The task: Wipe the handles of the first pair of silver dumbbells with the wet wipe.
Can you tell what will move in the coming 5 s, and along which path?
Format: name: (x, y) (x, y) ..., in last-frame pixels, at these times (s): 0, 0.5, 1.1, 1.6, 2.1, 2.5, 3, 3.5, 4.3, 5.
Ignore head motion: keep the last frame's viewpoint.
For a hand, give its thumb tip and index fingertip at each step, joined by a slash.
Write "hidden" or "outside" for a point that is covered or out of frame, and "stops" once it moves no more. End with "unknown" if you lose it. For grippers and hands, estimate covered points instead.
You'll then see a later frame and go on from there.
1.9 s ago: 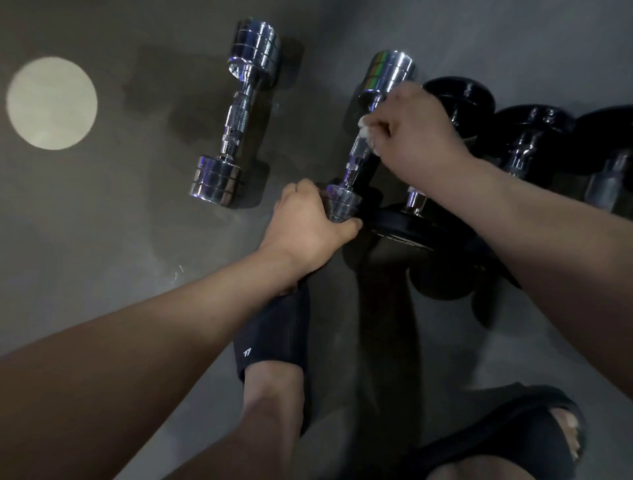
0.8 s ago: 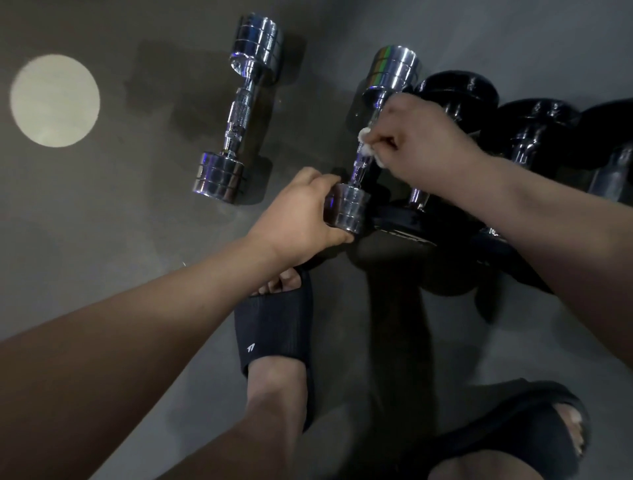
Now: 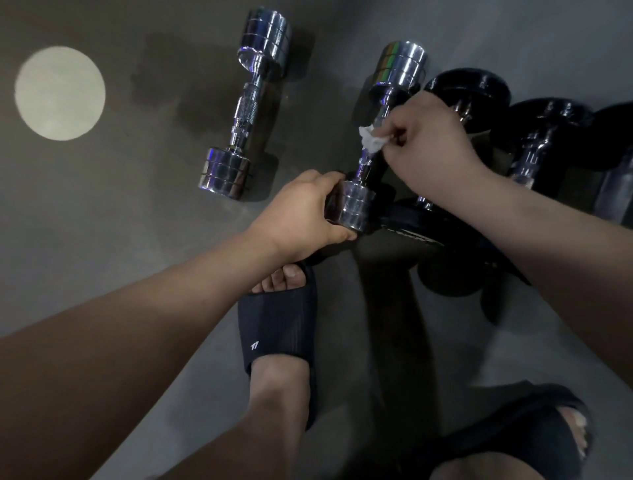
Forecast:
white wet wipe: (372, 139) (365, 154) (381, 122) (378, 105) (380, 121) (394, 121) (365, 150) (374, 129) (358, 171) (383, 107)
left hand: (354, 236)/(344, 173) (354, 235)/(345, 178) (352, 234)/(346, 174) (353, 234)/(345, 174) (338, 232)/(344, 173) (335, 229)/(340, 197) (343, 235)/(348, 177) (347, 231)/(341, 179) stops
right hand: (387, 139)/(375, 136) (366, 152)/(366, 153) (388, 120)/(392, 121) (388, 104)/(390, 100) (391, 119)/(393, 122) (412, 119)/(411, 122) (368, 147)/(367, 148) (378, 123)/(380, 128) (362, 163)/(358, 167) (401, 106)/(394, 103)

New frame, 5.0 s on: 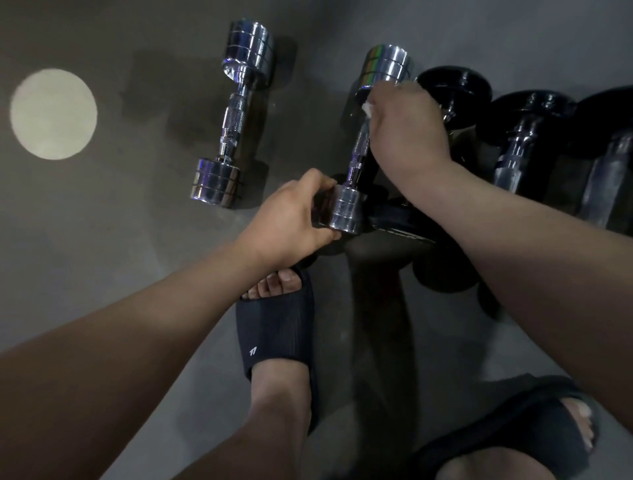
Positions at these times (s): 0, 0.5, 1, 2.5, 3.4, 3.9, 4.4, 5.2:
white wet wipe: (367, 109) (360, 135) (358, 155) (387, 107) (351, 154) (359, 127) (359, 131) (353, 148)
left hand: (339, 233)/(332, 184) (335, 232)/(330, 183) (338, 231)/(333, 181) (333, 233)/(343, 195) (337, 237)/(345, 182) (325, 228)/(344, 187) (338, 232)/(346, 186) (335, 235)/(332, 183)
right hand: (384, 107)/(378, 104) (364, 132)/(362, 141) (364, 157)/(367, 164) (401, 109)/(394, 111) (359, 155)/(355, 161) (375, 131)/(368, 132) (371, 128)/(367, 133) (358, 146)/(355, 152)

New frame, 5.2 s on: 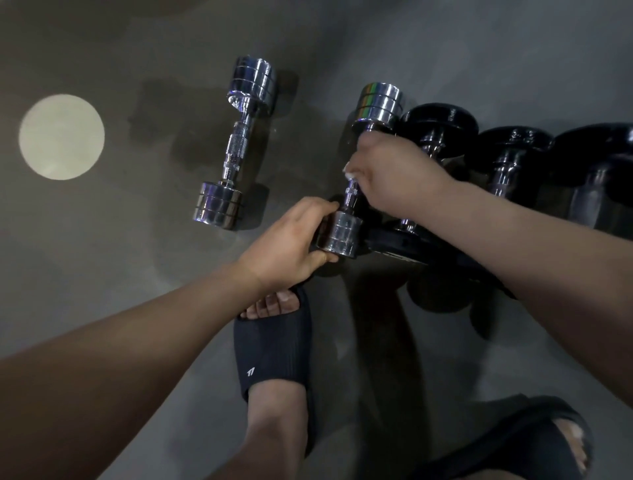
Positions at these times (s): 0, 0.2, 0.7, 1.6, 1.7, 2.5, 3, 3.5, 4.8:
white wet wipe: (350, 175) (350, 178) (352, 180) (357, 149) (350, 167) (351, 176) (355, 176) (358, 185) (352, 181)
left hand: (332, 257)/(330, 207) (332, 256)/(331, 208) (330, 256)/(329, 209) (329, 250)/(343, 209) (333, 254)/(338, 206) (339, 251)/(328, 207) (338, 252)/(330, 206) (338, 251)/(329, 206) (330, 251)/(342, 205)
right hand: (355, 173)/(351, 179) (352, 176)/(347, 182) (360, 178)/(355, 181) (366, 143)/(363, 144) (355, 167)/(354, 169) (352, 172)/(351, 170) (353, 177)/(354, 168) (359, 192)/(349, 179) (357, 183)/(355, 189)

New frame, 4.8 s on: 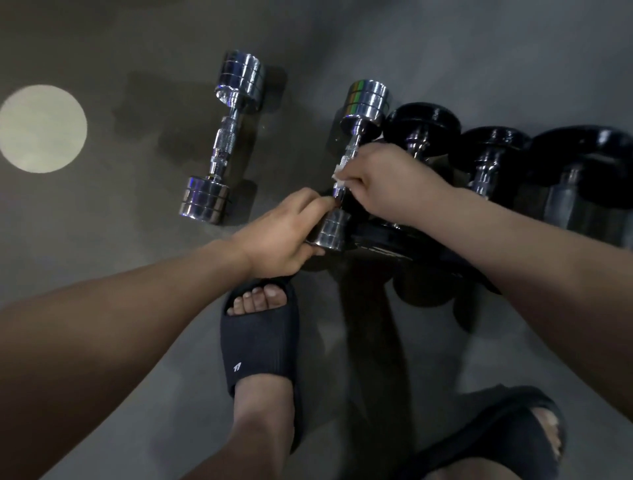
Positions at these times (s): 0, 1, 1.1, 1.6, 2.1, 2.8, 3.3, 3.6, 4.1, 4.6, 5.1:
silver chrome dumbbell: (346, 167) (346, 166) (346, 166) (347, 165) (346, 165) (328, 157) (330, 157) (329, 157) (321, 147) (336, 159) (347, 167)
white wet wipe: (339, 177) (335, 181) (333, 196) (373, 150) (369, 154) (334, 139) (304, 179) (311, 174) (341, 140) (365, 146) (369, 152)
left hand: (318, 247)/(330, 200) (322, 251)/(316, 203) (318, 251)/(312, 204) (309, 246)/(325, 208) (347, 243)/(312, 208) (310, 228)/(272, 186) (310, 229)/(277, 190) (313, 227)/(280, 189) (299, 213)/(267, 192) (335, 231)/(303, 221) (347, 243)/(343, 208)
right hand: (344, 179)/(343, 185) (341, 177)/(336, 182) (334, 190)/(331, 196) (380, 149)/(369, 147) (380, 155)/(368, 150) (338, 144)/(333, 144) (312, 182)/(305, 186) (323, 177)/(316, 176) (352, 135)/(344, 134) (380, 140)/(371, 139) (385, 147)/(374, 146)

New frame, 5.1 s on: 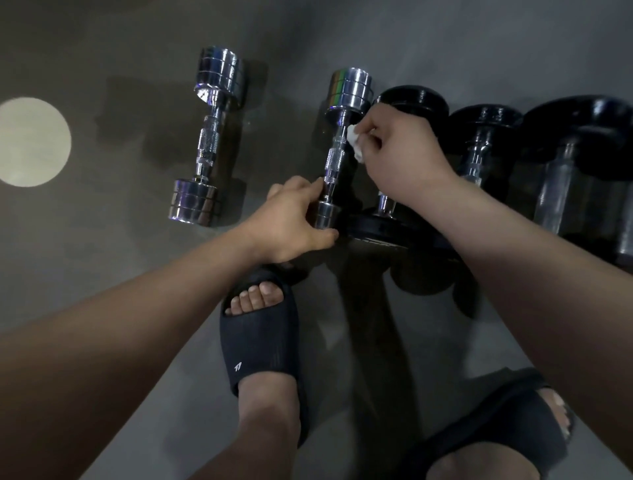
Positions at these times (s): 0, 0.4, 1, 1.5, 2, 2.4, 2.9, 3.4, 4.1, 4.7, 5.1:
white wet wipe: (354, 142) (344, 142) (324, 155) (341, 138) (339, 139) (340, 132) (326, 184) (331, 190) (325, 168) (298, 158) (312, 114)
left hand: (339, 236)/(333, 201) (348, 163)/(335, 148) (310, 155)/(312, 152) (338, 136)/(333, 138) (339, 129)/(330, 142) (341, 124)/(329, 136) (326, 184)/(312, 194) (327, 193)/(321, 189) (327, 187)/(318, 179) (304, 201)/(286, 182) (308, 200)/(287, 184)
right hand: (370, 134)/(360, 134) (348, 137)/(352, 141) (331, 148)/(332, 151) (353, 136)/(352, 148) (349, 131)/(350, 142) (349, 125)/(348, 133) (337, 184)/(340, 194) (350, 189)/(345, 195) (332, 170)/(337, 179) (297, 157)/(311, 156) (310, 100)/(324, 122)

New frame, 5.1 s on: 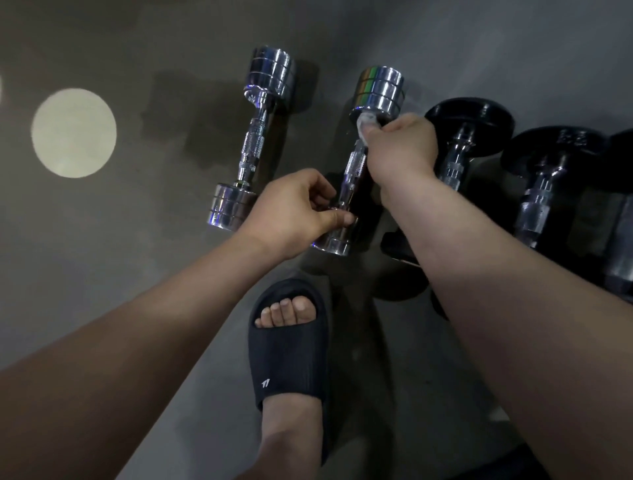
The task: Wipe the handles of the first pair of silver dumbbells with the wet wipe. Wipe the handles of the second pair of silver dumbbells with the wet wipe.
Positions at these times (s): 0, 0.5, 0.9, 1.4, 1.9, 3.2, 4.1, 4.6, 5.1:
silver chrome dumbbell: (354, 164) (354, 164) (354, 164) (354, 164) (384, 173) (388, 181) stops
white wet wipe: (366, 125) (369, 129) (354, 175) (363, 201) (371, 187) (415, 192) hidden hidden hidden
left hand: (354, 217)/(331, 198) (355, 220)/(324, 220) (349, 220)/(326, 225) (349, 232)/(329, 199) (371, 244)/(353, 204) (358, 234)/(348, 212) unknown
right hand: (365, 110)/(379, 135) (365, 130)/(376, 134) (349, 189)/(352, 189) (353, 199)/(376, 212) (382, 181)/(390, 188) (437, 184)/(423, 186) unknown

